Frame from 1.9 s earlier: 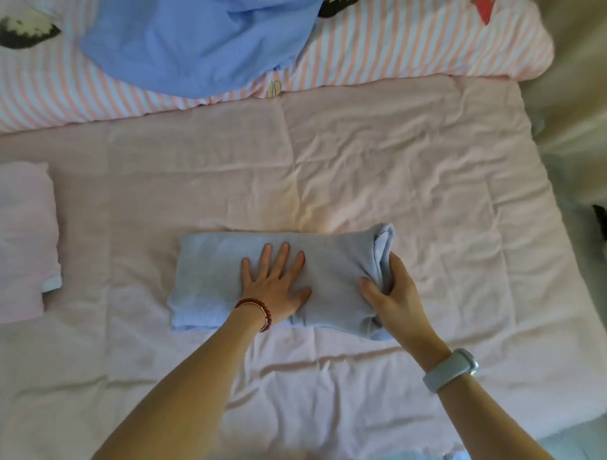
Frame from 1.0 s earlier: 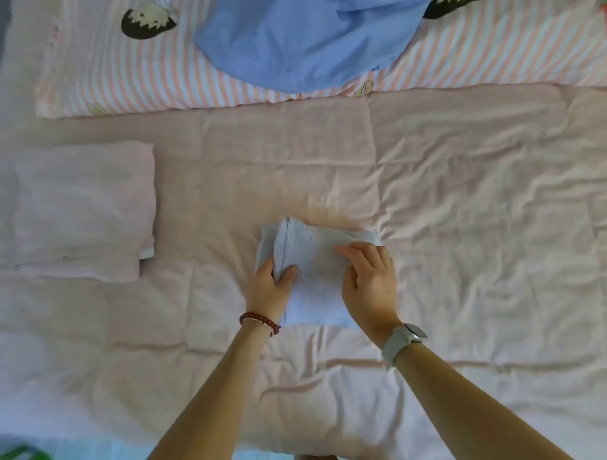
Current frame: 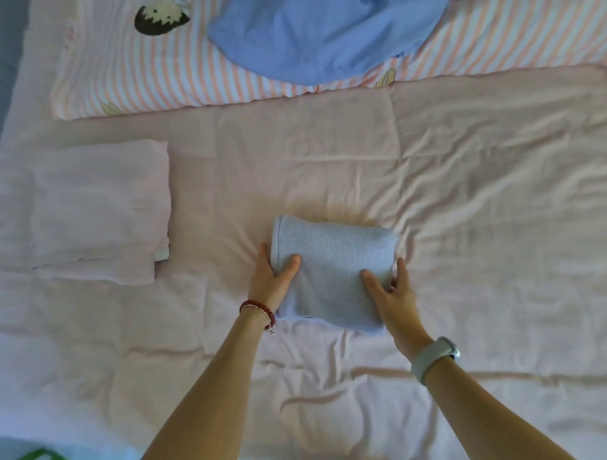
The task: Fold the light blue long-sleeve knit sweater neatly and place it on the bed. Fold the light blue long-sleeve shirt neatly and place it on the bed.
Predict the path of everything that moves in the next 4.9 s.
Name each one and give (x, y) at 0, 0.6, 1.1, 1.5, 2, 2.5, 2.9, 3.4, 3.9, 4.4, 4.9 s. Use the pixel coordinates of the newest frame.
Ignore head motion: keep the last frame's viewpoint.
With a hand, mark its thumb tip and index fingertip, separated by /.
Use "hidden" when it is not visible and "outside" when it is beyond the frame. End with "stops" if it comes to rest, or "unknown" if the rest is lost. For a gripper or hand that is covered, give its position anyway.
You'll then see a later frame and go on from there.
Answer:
light blue knit sweater: (332, 273) (60, 191) (73, 193) (98, 198) stops
left hand: (300, 253)/(271, 236) outside/(4, 164) (51, 182)/(40, 156) (62, 188)/(54, 163) outside unknown
right hand: (362, 270)/(391, 251) (67, 185)/(98, 135) (63, 186)/(59, 159) (81, 195)/(72, 168) (181, 203)/(194, 160) unknown

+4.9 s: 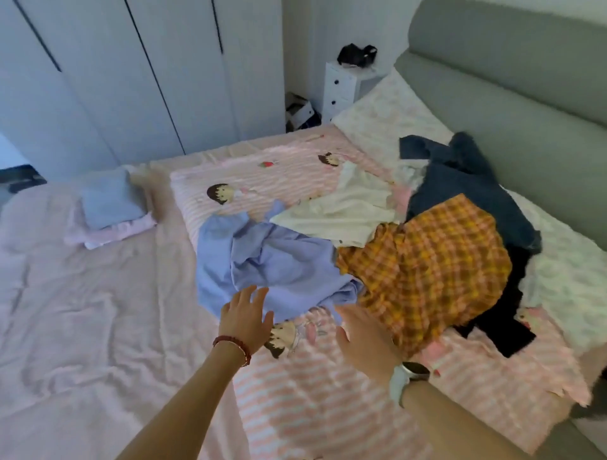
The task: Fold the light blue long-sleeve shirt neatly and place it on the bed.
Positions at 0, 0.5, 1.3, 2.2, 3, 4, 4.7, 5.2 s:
light blue button-up shirt: (270, 267) (279, 266) (279, 377) (307, 400) (310, 441) outside outside outside
left hand: (272, 307)/(266, 282) (231, 278)/(237, 283) (256, 390)/(217, 366) outside (208, 424)/(191, 425) outside (278, 414)/(284, 416) (174, 406)/(201, 396)
right hand: (337, 319)/(332, 305) (307, 301)/(300, 279) (289, 378)/(293, 341) (279, 381)/(270, 347) (326, 395)/(323, 358) (332, 455)/outside outside (273, 416)/(262, 400)

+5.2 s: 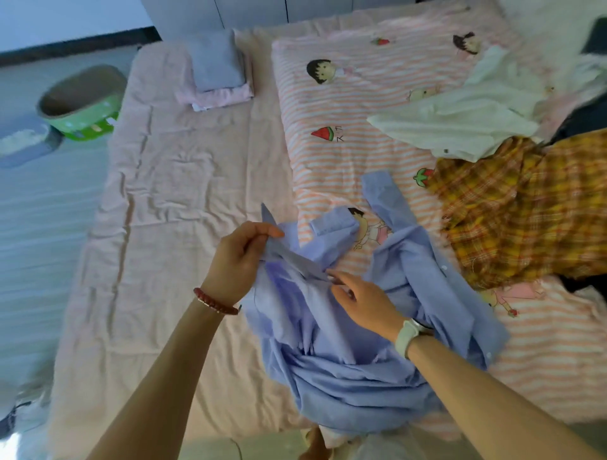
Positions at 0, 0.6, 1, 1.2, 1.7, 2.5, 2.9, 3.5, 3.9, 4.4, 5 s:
light blue button-up shirt: (356, 332) (327, 365) (335, 431) outside outside outside (142, 224) (217, 254) (196, 259) (196, 264) (192, 273)
left hand: (254, 237)/(278, 234) (161, 234)/(160, 200) outside unknown
right hand: (332, 284)/(324, 269) (347, 261)/(344, 257) (408, 274)/(444, 278) (422, 364)/(464, 402) unknown

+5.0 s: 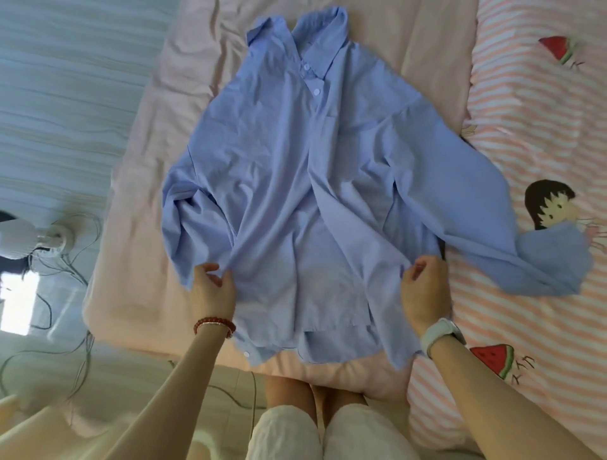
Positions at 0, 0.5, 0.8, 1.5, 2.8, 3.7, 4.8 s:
light blue button-up shirt: (313, 194) (312, 198) (309, 203) (298, 220) (313, 210) (322, 222) (333, 232)
left hand: (229, 271)/(215, 267) (244, 281)/(240, 294) (255, 288)/(242, 299) (197, 339)/(180, 315) (308, 301)/(312, 299) (289, 316)/(274, 334) (320, 344)/(312, 347)
right hand: (416, 264)/(416, 264) (359, 284)/(377, 280) (357, 298)/(356, 302) (352, 352)/(352, 346) (406, 320)/(431, 316) (408, 344)/(430, 338) (526, 352)/(525, 335)

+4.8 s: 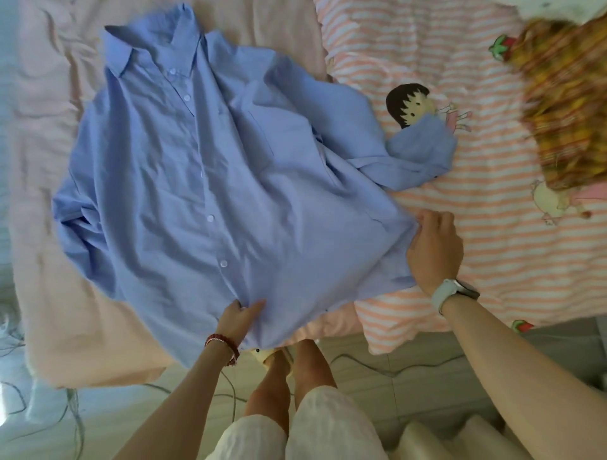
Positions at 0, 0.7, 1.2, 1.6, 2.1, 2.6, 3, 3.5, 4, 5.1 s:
light blue button-up shirt: (232, 194) (226, 189) (226, 189) (222, 163) (213, 155) (217, 182) (217, 189) (214, 179) (253, 124) (322, 64)
left hand: (261, 300)/(256, 307) (216, 246)/(212, 243) (173, 98)/(173, 96) (171, 37)/(172, 50) (168, 70)/(152, 55) (162, 116)/(165, 127) (194, 182)/(189, 184) (299, 145)/(287, 123) (386, 67)/(390, 33) (435, 22)/(430, 16)
right hand: (424, 233)/(421, 220) (331, 219)/(326, 209) (273, 77)/(277, 70) (277, 60)/(287, 52) (274, 65)/(282, 40) (263, 162)/(266, 149) (305, 139)/(301, 122) (383, 142)/(391, 146) (526, 57)/(520, 64) (602, 36)/(600, 46)

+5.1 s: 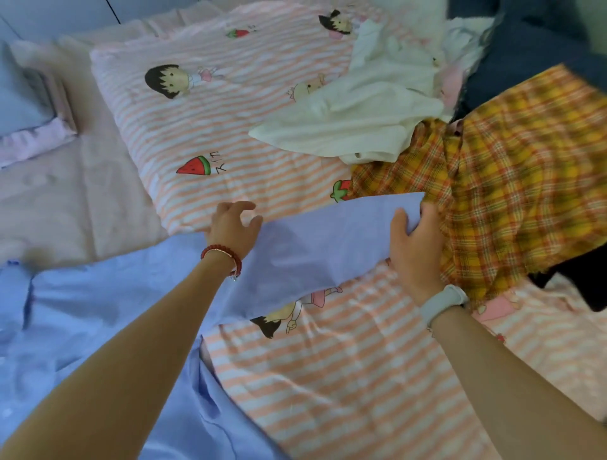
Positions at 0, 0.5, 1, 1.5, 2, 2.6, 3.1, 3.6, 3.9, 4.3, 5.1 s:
light blue button-up shirt: (95, 365) outside outside (123, 438) (101, 441) (75, 457) outside outside outside outside outside
left hand: (255, 214)/(251, 205) outside outside outside outside outside outside outside outside outside outside
right hand: (397, 207)/(401, 214) outside outside outside outside outside outside outside outside outside outside

